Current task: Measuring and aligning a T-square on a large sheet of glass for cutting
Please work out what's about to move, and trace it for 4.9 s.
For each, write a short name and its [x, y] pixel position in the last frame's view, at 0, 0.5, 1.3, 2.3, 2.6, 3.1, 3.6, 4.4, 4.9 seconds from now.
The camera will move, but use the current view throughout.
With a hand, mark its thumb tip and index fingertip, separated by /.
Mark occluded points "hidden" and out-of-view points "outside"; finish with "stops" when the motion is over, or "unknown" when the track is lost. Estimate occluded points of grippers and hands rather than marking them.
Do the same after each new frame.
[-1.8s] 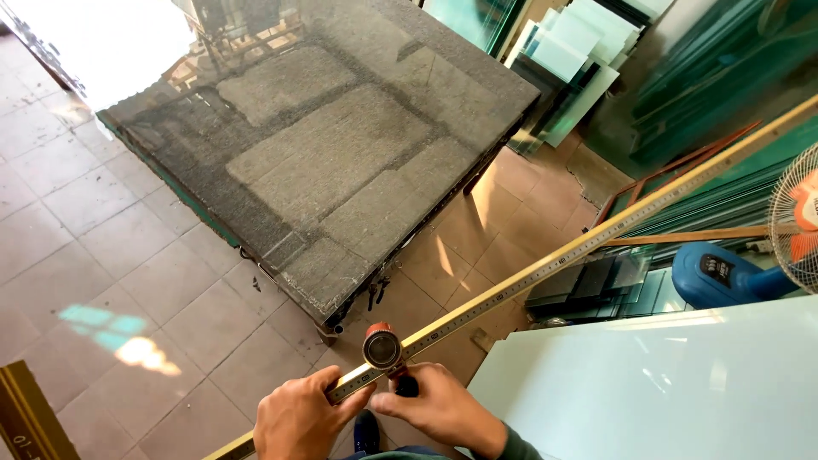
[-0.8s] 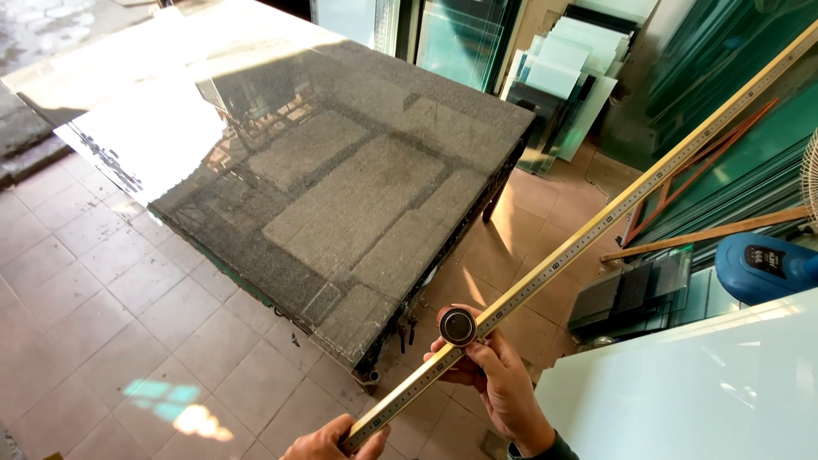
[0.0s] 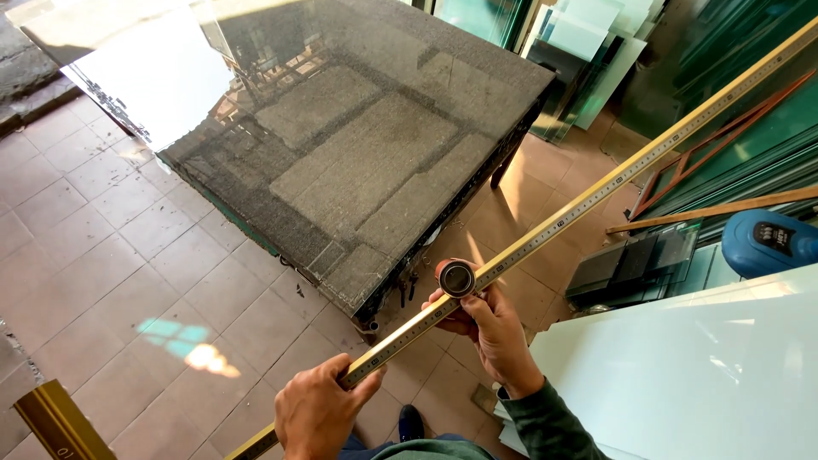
gold T-square glass cutter with red sliding head: [478, 280] [475, 282] [449, 287] [351, 289] [286, 238] [253, 129] outside outside outside
left hand: [381, 370]/[348, 395] [382, 372]/[341, 401] [358, 384]/[316, 416] [250, 382]/[234, 392] [191, 329]/[174, 328] [28, 295]/outside [3, 145]/outside [98, 112]/[91, 112] [101, 110]/[96, 111]
right hand: [462, 290]/[447, 270] [460, 294]/[448, 267] [450, 310]/[435, 341] unknown

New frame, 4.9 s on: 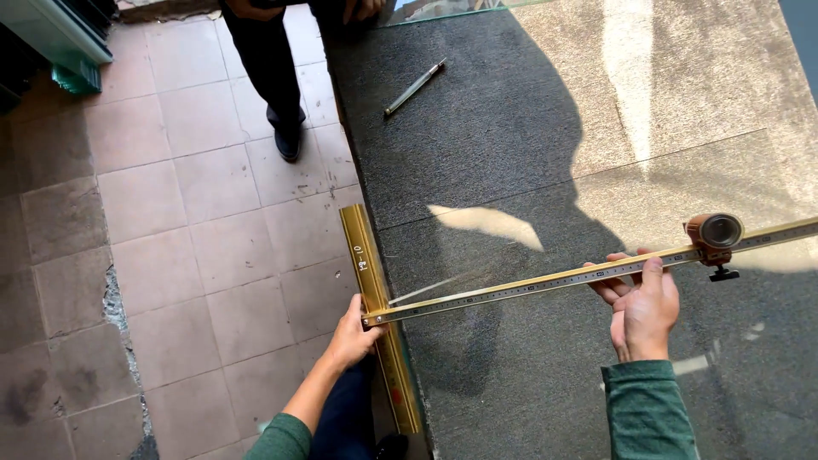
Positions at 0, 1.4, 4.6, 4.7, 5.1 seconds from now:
gold T-square glass cutter with red sliding head: [739, 241] [628, 178] outside outside outside
left hand: [388, 327]/[376, 306] [373, 267]/[364, 265] unknown
right hand: [657, 259]/[641, 257] [578, 195]/[569, 197] outside outside outside

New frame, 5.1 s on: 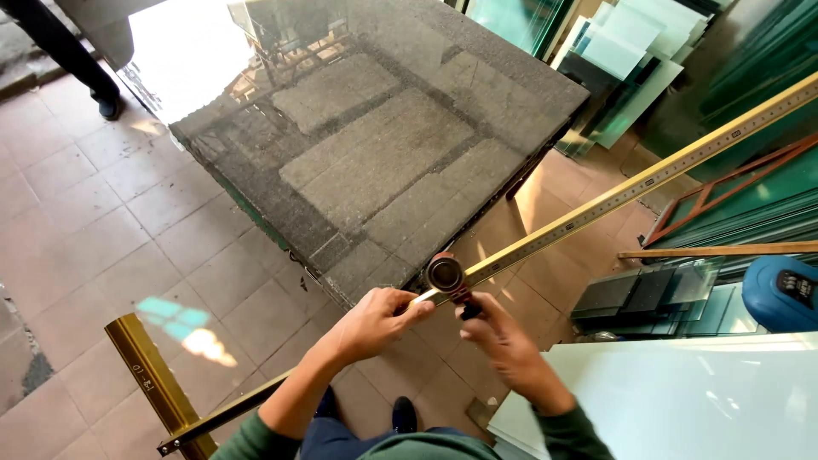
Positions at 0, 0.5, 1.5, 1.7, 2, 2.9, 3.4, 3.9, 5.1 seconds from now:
gold T-square glass cutter with red sliding head: [473, 275] [503, 307] [485, 315] [483, 323] [510, 324] [508, 331] [508, 331] [502, 334] [446, 373]
left hand: [432, 306]/[403, 325] [455, 338]/[416, 357] [444, 347]/[404, 363] [444, 356]/[407, 375] [439, 368]/[403, 390] [430, 374]/[394, 390] [431, 375]/[393, 392] [425, 378]/[386, 395] [381, 410]/[345, 429]
right hand: [467, 317]/[448, 308] [499, 334]/[506, 367] [470, 365]/[471, 352] [477, 335]/[470, 313] [533, 316]/[520, 285] [548, 313]/[536, 288] [547, 314]/[537, 290] [543, 314]/[528, 292] [460, 374]/[488, 399]

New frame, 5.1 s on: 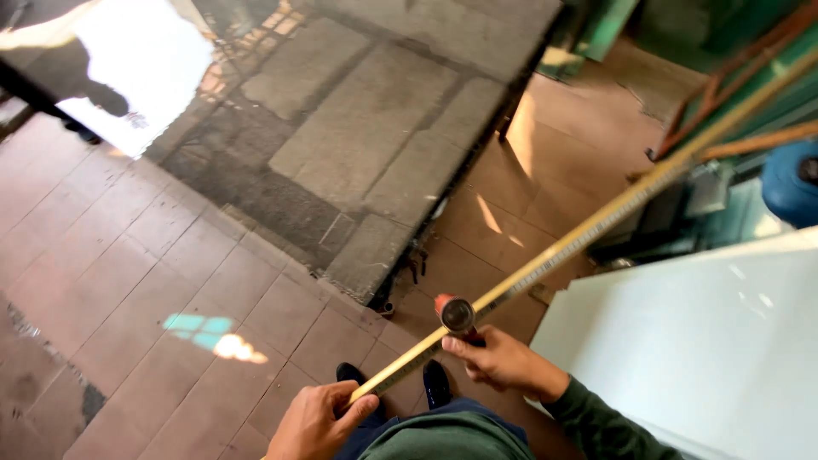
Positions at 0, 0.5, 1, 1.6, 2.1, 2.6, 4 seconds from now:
gold T-square glass cutter with red sliding head: [431, 345] [324, 350] [240, 228] [173, 43] outside outside outside
left hand: [374, 392]/[340, 418] [268, 393]/[232, 417] [171, 293]/[160, 312] [10, 207]/outside [29, 132]/[23, 128] [67, 117]/[64, 118] [102, 134]/[104, 142]

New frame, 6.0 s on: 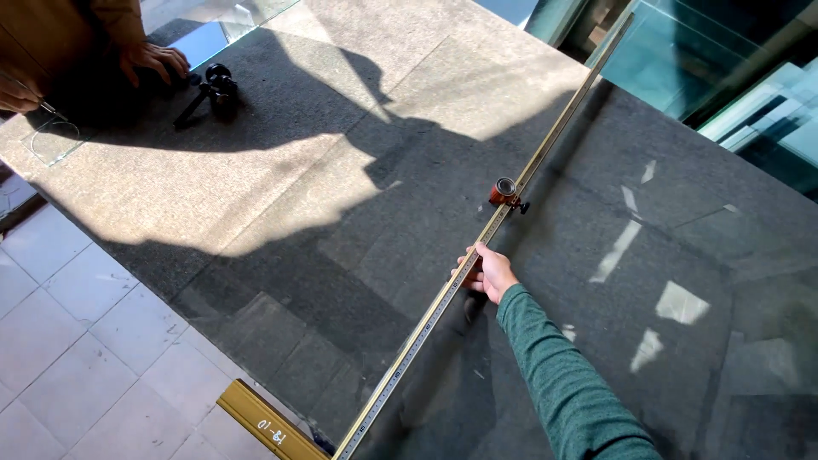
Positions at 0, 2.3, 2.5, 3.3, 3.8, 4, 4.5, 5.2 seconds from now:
gold T-square glass cutter with red sliding head: [492, 227] outside outside outside outside outside outside outside
right hand: [477, 241]/[467, 249] outside outside outside unknown

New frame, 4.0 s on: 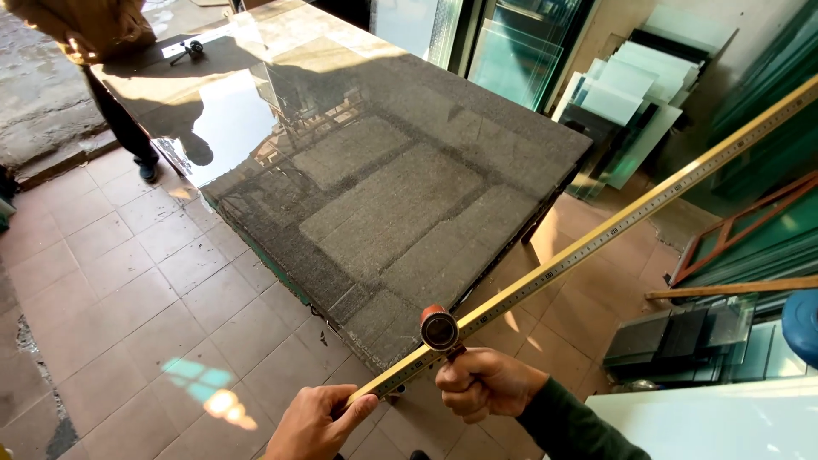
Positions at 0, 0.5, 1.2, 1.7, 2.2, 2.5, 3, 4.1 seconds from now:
gold T-square glass cutter with red sliding head: [414, 364] [417, 356] [475, 295] [496, 281] [498, 284] [496, 286] [490, 286] [453, 297]
left hand: [375, 395]/[341, 421] [364, 400]/[328, 426] [338, 420]/[300, 448] [341, 419]/[305, 447] [344, 417]/[314, 445] stops
right hand: [448, 379]/[476, 374] [428, 377]/[450, 381] [479, 298]/[468, 274] [491, 287]/[485, 266] [493, 287]/[487, 271] [488, 290]/[482, 274] [481, 293]/[478, 274] [452, 315]/[444, 347]

